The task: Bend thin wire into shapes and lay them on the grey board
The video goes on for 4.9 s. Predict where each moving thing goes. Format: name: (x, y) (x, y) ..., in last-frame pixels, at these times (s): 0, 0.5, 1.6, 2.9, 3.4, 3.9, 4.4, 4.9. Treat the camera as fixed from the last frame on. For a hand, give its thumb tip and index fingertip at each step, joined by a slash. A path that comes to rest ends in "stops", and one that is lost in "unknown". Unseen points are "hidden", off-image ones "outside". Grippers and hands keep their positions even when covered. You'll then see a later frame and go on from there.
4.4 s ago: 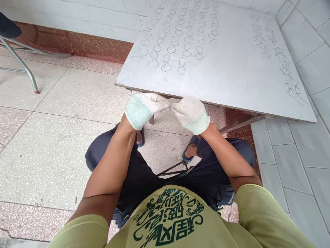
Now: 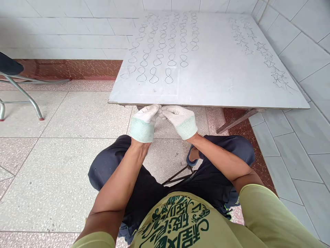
left hand: (161, 106)/(157, 110) (157, 103)/(155, 111) (158, 101)/(158, 106) (165, 110)/(164, 116) (164, 108)/(165, 114) (164, 104)/(166, 112) (158, 100)/(161, 116) (163, 107)/(159, 116)
right hand: (158, 110)/(155, 114) (159, 108)/(160, 117) (161, 113)/(161, 119) (161, 117)/(161, 123) (161, 116)/(159, 112) (163, 114)/(160, 116) (169, 113)/(166, 109) (164, 113)/(161, 116)

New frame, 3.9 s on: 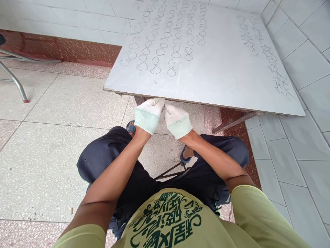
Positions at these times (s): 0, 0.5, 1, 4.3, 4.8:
thin wire piece: (164, 103) (164, 101) (161, 105) (159, 114) (165, 107)
left hand: (165, 97)/(165, 106) (159, 92)/(160, 109) (163, 101)/(158, 109) (160, 114)/(156, 114) unknown
right hand: (162, 108)/(158, 109) (168, 107)/(166, 103) (163, 107)/(159, 110) (166, 111)/(166, 119) (169, 105)/(172, 118)

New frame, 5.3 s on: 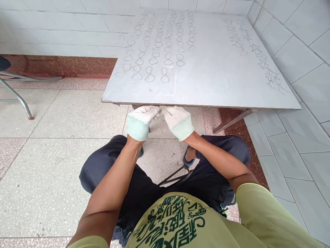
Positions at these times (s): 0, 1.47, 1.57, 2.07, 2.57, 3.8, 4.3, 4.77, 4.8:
right hand: (160, 110)/(159, 117) (161, 113)/(157, 115) (161, 112)/(157, 116) (161, 113)/(158, 118) (161, 114)/(160, 121) (160, 114)/(159, 121) (164, 117)/(161, 118) stops

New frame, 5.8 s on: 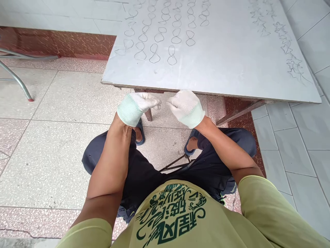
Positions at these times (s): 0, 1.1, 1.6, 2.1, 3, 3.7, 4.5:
thin wire piece: (162, 104) (162, 105) (163, 101) stops
left hand: (161, 103)/(156, 107) (164, 103)/(157, 106) (162, 95)/(160, 101) unknown
right hand: (167, 101)/(169, 107) (168, 98)/(171, 108) (169, 95)/(169, 102) (165, 98)/(166, 106) (163, 98)/(160, 102) (163, 99)/(164, 106) (166, 100)/(164, 108)

